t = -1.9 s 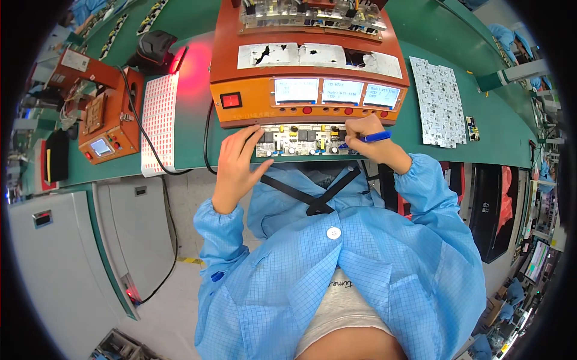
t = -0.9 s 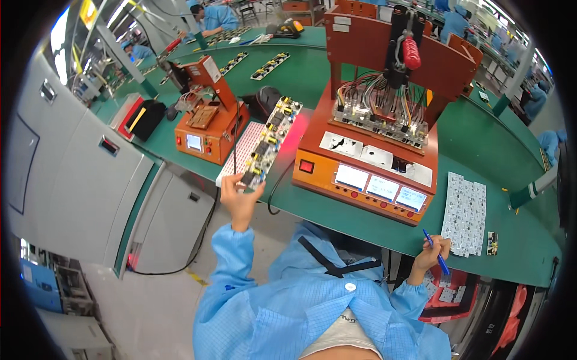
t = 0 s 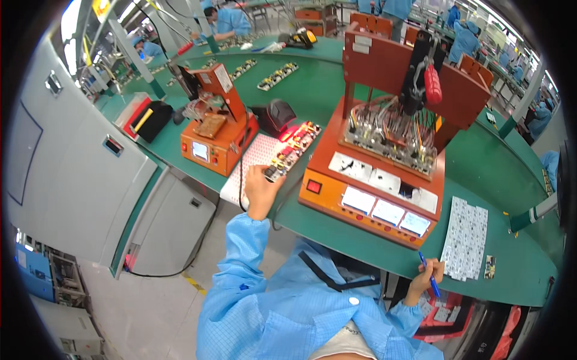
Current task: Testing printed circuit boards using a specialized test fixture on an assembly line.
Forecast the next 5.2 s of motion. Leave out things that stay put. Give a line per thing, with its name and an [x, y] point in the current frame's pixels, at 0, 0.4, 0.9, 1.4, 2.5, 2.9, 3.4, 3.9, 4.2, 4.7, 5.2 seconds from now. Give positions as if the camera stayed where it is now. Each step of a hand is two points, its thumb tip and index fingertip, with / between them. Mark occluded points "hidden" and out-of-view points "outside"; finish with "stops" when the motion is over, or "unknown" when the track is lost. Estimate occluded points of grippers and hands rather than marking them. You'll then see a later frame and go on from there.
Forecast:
blue marker pen: [429, 274] [427, 275] [426, 276] [427, 276] [432, 245] [427, 232] stops
long populated circuit board: [293, 151] [296, 148] [303, 133] [307, 131] hidden hidden hidden hidden hidden hidden hidden
red-handled test fixture clamp lever: [433, 85] [433, 85] [433, 85] [433, 85] [433, 85] hidden hidden hidden hidden [412, 79] [418, 84]
left hand: [282, 177]/[267, 169] [284, 178]/[272, 168] [296, 155]/[285, 147] [299, 152]/[288, 144] [438, 89]/[445, 64] [425, 95]/[423, 87] [424, 95]/[423, 86] [428, 96]/[426, 86] [430, 98]/[427, 87] [427, 96]/[429, 77] [447, 102]/[445, 73]
right hand: [432, 260]/[428, 268] [431, 261]/[427, 270] [429, 262]/[424, 268] [428, 262]/[423, 268] [428, 234]/[434, 223] [427, 223]/[430, 214] [426, 223]/[428, 214] [426, 223]/[430, 212] [425, 225]/[428, 215] stops

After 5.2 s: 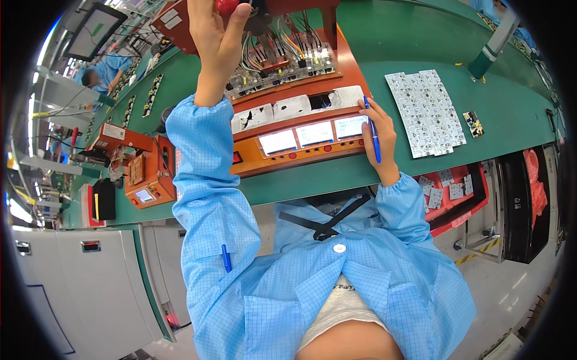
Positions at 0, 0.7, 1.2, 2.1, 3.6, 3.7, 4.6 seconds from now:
blue marker pen: [372, 130] [366, 132] [350, 79] [377, 195] [379, 128] [377, 133] [346, 78]
long populated circuit board: [281, 76] [281, 76] [279, 70] [316, 176] stops
long populated circuit board: [407, 115] [407, 115] [407, 115] [407, 115] [316, 118] [313, 118] [279, 70]
red-handled test fixture clamp lever: [227, 5] outside outside outside outside outside hidden
left hand: outside outside [234, 100]/[226, 93] [280, 204]/[270, 200] [294, 141]/[288, 106] [292, 140]/[283, 108] [233, 105]/[222, 94]
right hand: [368, 121]/[363, 111] [363, 123]/[358, 113] [342, 77]/[342, 67] [369, 192]/[374, 188] [365, 124]/[376, 123] [363, 126]/[374, 125] [336, 80]/[344, 68]

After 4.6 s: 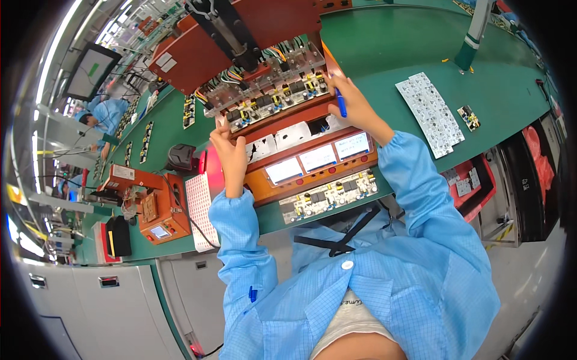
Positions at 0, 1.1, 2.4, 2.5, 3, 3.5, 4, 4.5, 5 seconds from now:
blue marker pen: [340, 99] outside [315, 184] [324, 182] [343, 185] [370, 182] [422, 159] [419, 172] [415, 175]
long populated circuit board: [328, 197] [328, 197] [328, 197] [328, 197] [328, 197] [326, 202] [327, 203] [215, 191] [220, 189]
left hand: [237, 138]/[225, 129] [248, 215]/[231, 207] [294, 230]/[287, 229] [293, 230]/[286, 229] [293, 228]/[284, 223] [298, 226]/[286, 204] [288, 240]/[278, 233] [229, 221]/[213, 227] [233, 217]/[217, 222]
right hand: [331, 103]/[337, 90] outside [301, 199]/[311, 193] [311, 196]/[321, 190] [328, 197]/[337, 192] [355, 190]/[365, 187] [413, 151]/[415, 156] [414, 162]/[415, 169] [408, 163]/[411, 171]

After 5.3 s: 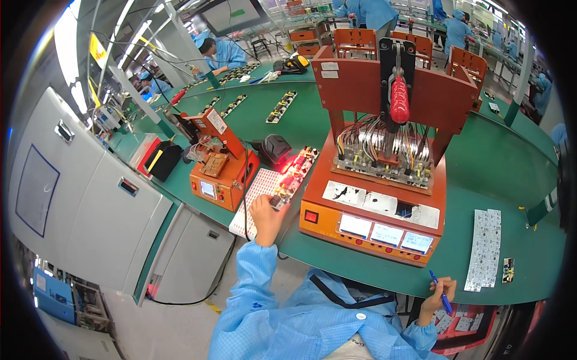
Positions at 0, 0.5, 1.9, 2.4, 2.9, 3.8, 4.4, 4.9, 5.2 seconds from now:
blue marker pen: [441, 292] [440, 292] [435, 293] [441, 263] [428, 245] stops
long populated circuit board: [294, 177] [297, 172] [279, 118] stops
red-handled test fixture clamp lever: [398, 100] [398, 100] [398, 100] [388, 110] hidden hidden hidden hidden hidden
left hand: [286, 205]/[272, 200] [290, 199]/[279, 190] [286, 59]/[288, 54] [390, 107]/[391, 88] [420, 116]/[421, 96] [416, 111]/[413, 93] [371, 93]/[372, 85] [382, 97]/[383, 85] [398, 9]/[396, 20]
right hand: [443, 280]/[440, 287] [442, 281]/[438, 285] [439, 283]/[435, 283] [437, 255]/[439, 243] [428, 238]/[430, 230] [425, 239]/[428, 230] unknown

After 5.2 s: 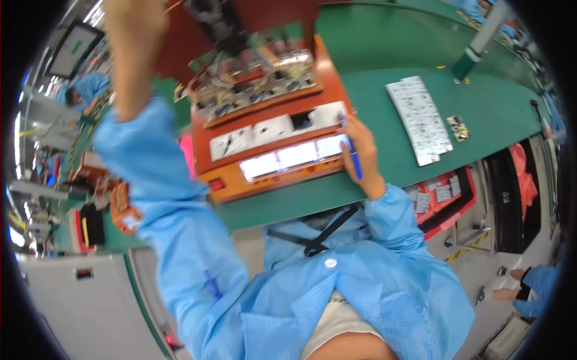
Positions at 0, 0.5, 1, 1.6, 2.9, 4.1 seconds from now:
blue marker pen: [351, 147] [343, 147] [298, 95] [331, 183] [417, 143] [378, 159]
long populated circuit board: [261, 97] [261, 97] [257, 87] [305, 156] [293, 198] [293, 198]
long populated circuit board: [410, 123] [410, 123] [410, 123] [410, 123] [413, 117] [301, 141]
right hand: [349, 141]/[346, 129] [334, 138]/[334, 127] [298, 104]/[301, 84] [321, 180]/[336, 152] [411, 139]/[421, 138] [357, 156]/[371, 156]

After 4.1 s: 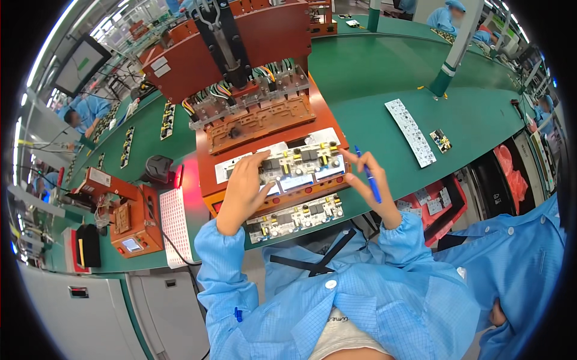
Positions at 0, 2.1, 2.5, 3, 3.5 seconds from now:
blue marker pen: [368, 175] [333, 200] [337, 194] [294, 211] [260, 218]
long populated circuit board: [298, 164] [261, 127] stops
right hand: [349, 174]/[361, 172] [314, 211]/[327, 207] [311, 206]/[323, 205] [279, 224]/[291, 218] [249, 233]/[259, 224]

